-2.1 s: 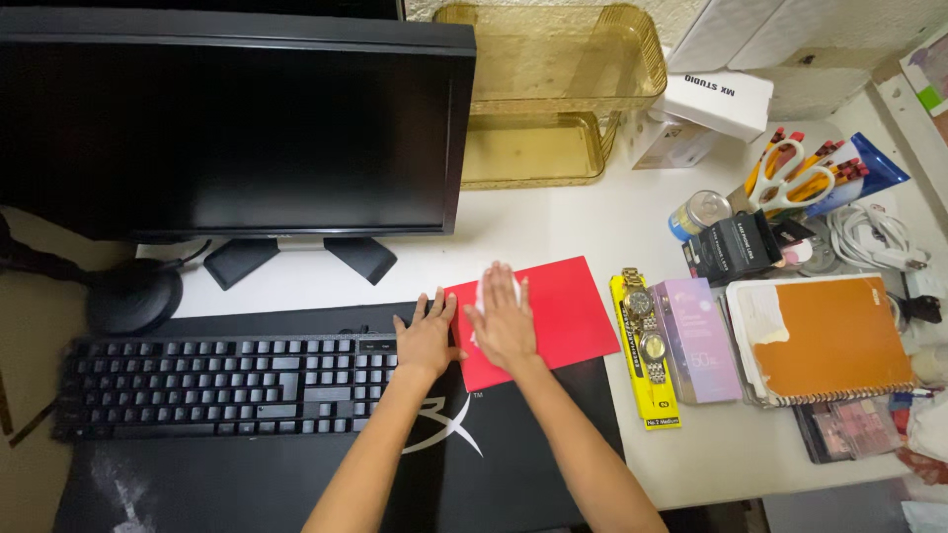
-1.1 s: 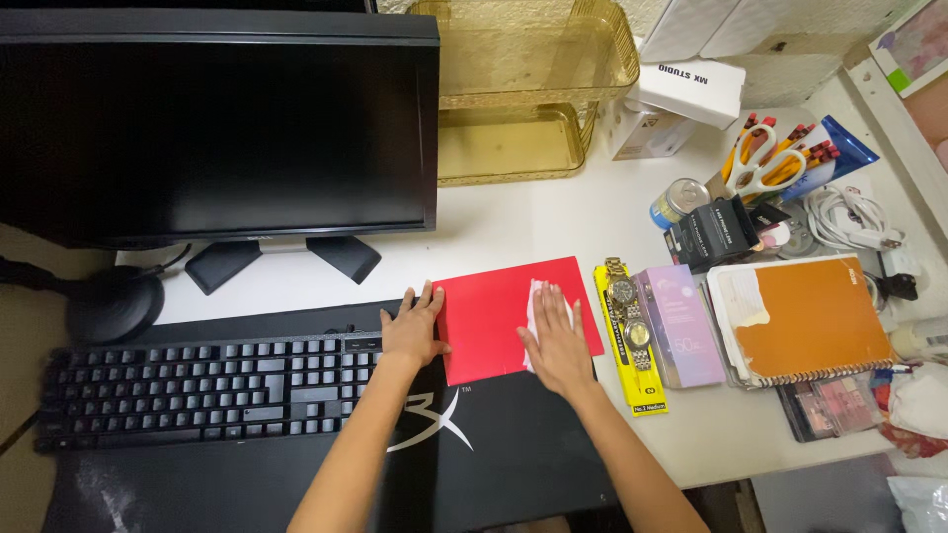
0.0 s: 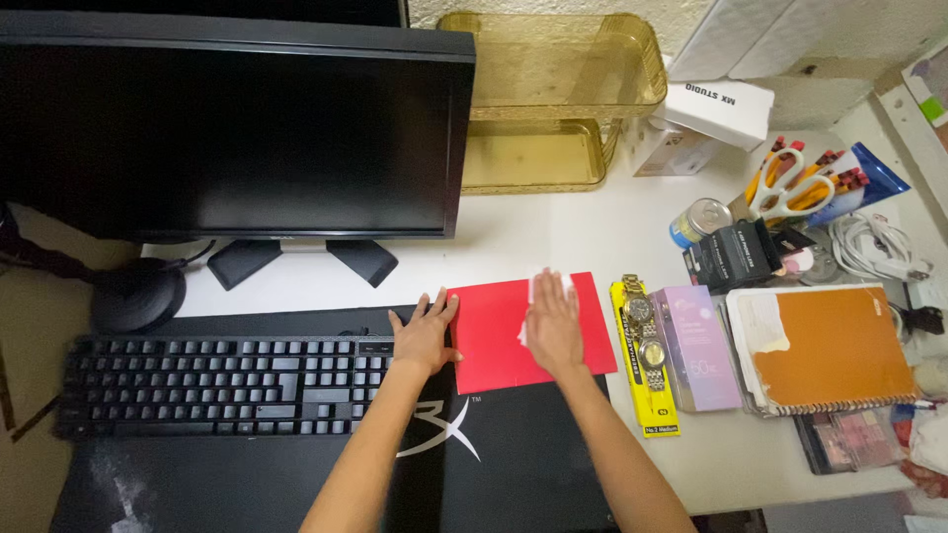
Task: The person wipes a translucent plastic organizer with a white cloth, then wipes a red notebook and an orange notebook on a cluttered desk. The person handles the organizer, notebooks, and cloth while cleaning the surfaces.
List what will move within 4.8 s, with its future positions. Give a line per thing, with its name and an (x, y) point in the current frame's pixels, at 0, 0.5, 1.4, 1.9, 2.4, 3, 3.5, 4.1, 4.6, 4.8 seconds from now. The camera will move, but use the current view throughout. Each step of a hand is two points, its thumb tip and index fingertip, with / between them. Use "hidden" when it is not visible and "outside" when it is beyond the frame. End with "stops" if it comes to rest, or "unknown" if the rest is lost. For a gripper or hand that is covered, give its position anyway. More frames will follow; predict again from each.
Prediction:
white cloth: (545, 308) (476, 316) (520, 360) (573, 332) (559, 305) (476, 310) (509, 310) (571, 304) (546, 317) (513, 320)
right hand: (533, 310)/(542, 275) (465, 331)/(462, 292) (513, 376)/(506, 340) (555, 346)/(571, 307) (535, 309)/(556, 274) (460, 329)/(459, 293) (495, 329)/(490, 291) (552, 313)/(565, 276) (519, 319)/(547, 294) (490, 330)/(514, 300)

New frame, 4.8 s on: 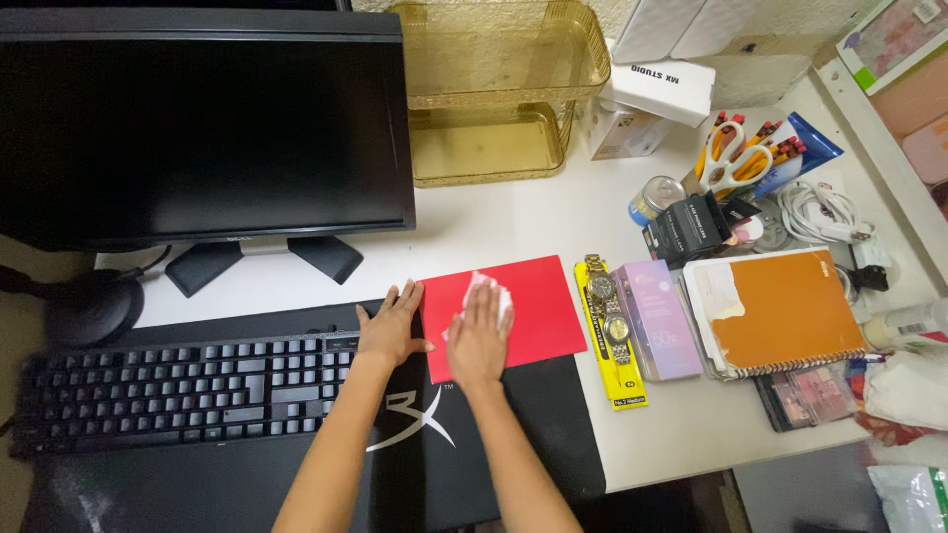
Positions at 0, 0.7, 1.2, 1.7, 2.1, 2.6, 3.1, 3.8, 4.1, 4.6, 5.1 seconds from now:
red notebook: (501, 317) (501, 317) (501, 317) (501, 317) (501, 317) (501, 317) (501, 317) (501, 317) (501, 317) (501, 317) (498, 294)
white cloth: (480, 303) (466, 334) (530, 318) (557, 311) (517, 318) (454, 337) (497, 344) (513, 345) (506, 370) (528, 361) (542, 340)
left hand: (430, 354)/(418, 284) (432, 355)/(418, 283) (434, 355)/(421, 283) (435, 354)/(423, 284) (433, 354)/(421, 284) (428, 351)/(419, 283) (431, 351)/(417, 288) (431, 347)/(412, 322) (437, 336)/(437, 318) (497, 340)/(461, 298) (458, 306)/(412, 300)
right hand: (458, 315)/(480, 284) (462, 365)/(452, 326) (516, 350)/(516, 307) (527, 329)/(555, 295) (478, 338)/(509, 303) (418, 367)/(445, 318) (465, 376)/(482, 327) (471, 369)/(495, 321) (487, 405)/(486, 362) (537, 380)/(513, 352) (566, 326)/(575, 302)

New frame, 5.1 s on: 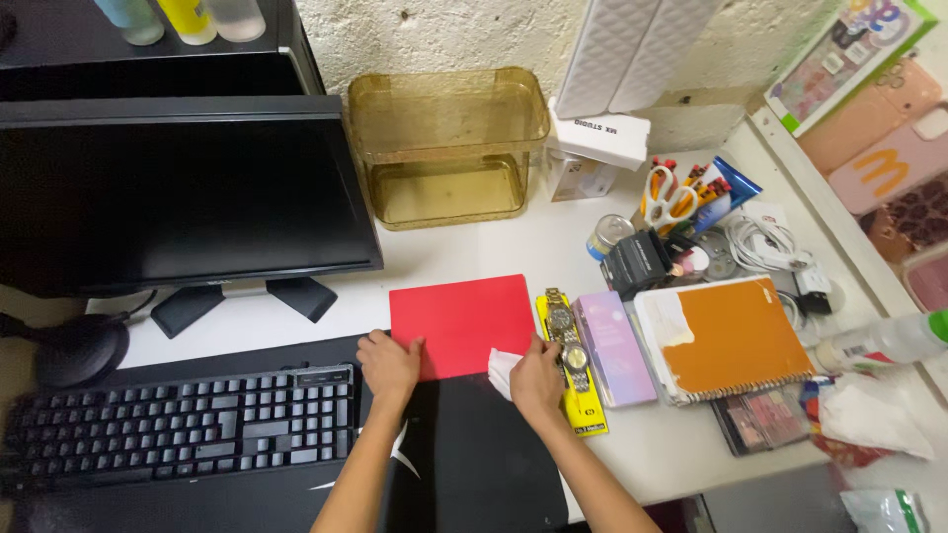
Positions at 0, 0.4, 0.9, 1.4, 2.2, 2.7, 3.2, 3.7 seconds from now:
red notebook: (462, 327) (460, 305) (457, 273) stops
white cloth: (505, 372) (498, 340) (500, 310) (504, 307) (604, 340) (755, 375) (768, 374) (778, 352)
left hand: (424, 340)/(381, 335) (398, 326)/(386, 320) (393, 304)/(388, 283) (427, 296)/(414, 282) (578, 313)/(575, 318) (684, 354)/(642, 323) (684, 358)/(631, 330) (675, 351)/(658, 337)
right hand: (527, 356)/(536, 334) (520, 324)/(526, 305) (522, 295)/(521, 281) (512, 291)/(516, 277) (610, 328)/(614, 311) (769, 359)/(766, 366) (784, 357)/(775, 358) (800, 342)/(802, 328)

